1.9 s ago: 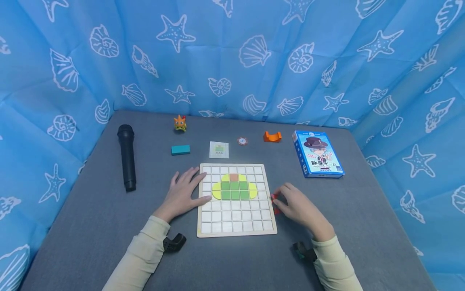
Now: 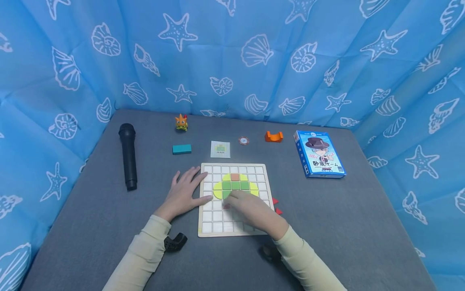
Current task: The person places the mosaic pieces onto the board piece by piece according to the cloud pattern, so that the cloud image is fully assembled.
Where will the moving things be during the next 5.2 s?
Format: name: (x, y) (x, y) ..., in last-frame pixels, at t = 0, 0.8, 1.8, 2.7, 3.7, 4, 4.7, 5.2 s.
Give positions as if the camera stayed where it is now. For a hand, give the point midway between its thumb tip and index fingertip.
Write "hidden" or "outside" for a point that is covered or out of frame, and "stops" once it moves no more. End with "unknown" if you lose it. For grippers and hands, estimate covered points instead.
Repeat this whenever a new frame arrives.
red triangle mosaic piece: (275, 201) (275, 201) hidden (275, 198) (276, 195) (276, 194) (245, 205) (235, 206)
right hand: (232, 210) (231, 209) (256, 195) (278, 198) (281, 198) (281, 197) (251, 204) (241, 204)

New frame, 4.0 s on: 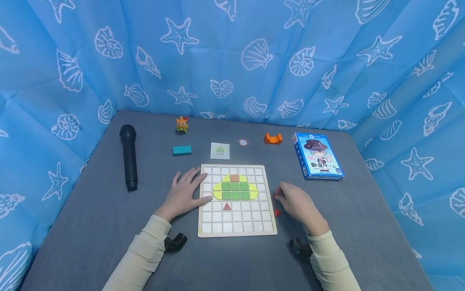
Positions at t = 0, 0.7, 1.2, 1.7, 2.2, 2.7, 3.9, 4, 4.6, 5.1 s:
red triangle mosaic piece: (275, 195) (245, 205) (235, 206) stops
red triangle mosaic piece: (277, 213) (277, 213) (277, 213) (277, 213) (277, 213) (277, 213) (276, 209) (276, 209) (274, 204) (251, 205)
right hand: (280, 197) (250, 205) (241, 204) (239, 205) (238, 207) (261, 193) (280, 210) (280, 211) (280, 204) (258, 204)

